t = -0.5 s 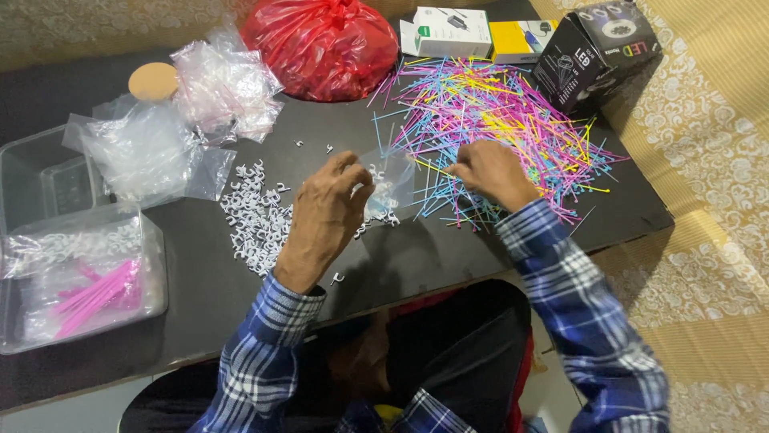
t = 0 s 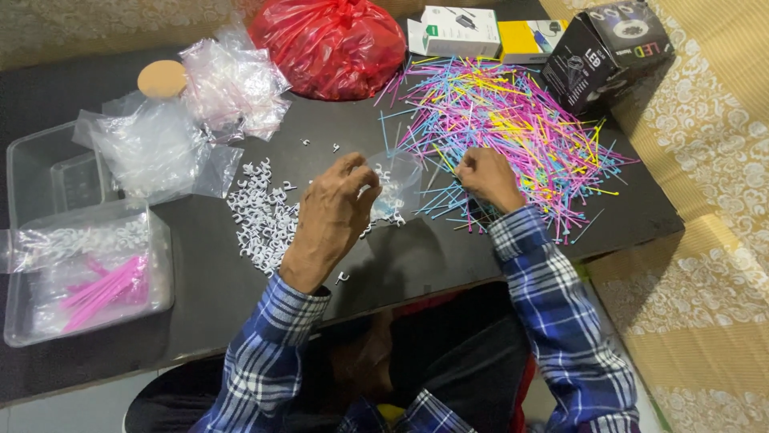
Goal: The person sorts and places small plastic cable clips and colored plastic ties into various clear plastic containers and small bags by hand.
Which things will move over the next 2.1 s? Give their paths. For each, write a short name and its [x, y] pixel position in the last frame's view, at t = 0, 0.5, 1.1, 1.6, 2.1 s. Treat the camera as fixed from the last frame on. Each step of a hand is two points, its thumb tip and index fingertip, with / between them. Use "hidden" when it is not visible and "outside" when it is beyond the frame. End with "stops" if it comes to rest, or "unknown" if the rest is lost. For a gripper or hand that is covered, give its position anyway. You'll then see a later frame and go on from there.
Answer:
right hand: [460, 172]/[461, 173] [491, 158]/[490, 155] [486, 163]/[484, 159] [464, 137]/[465, 144] [443, 144]/[440, 140]

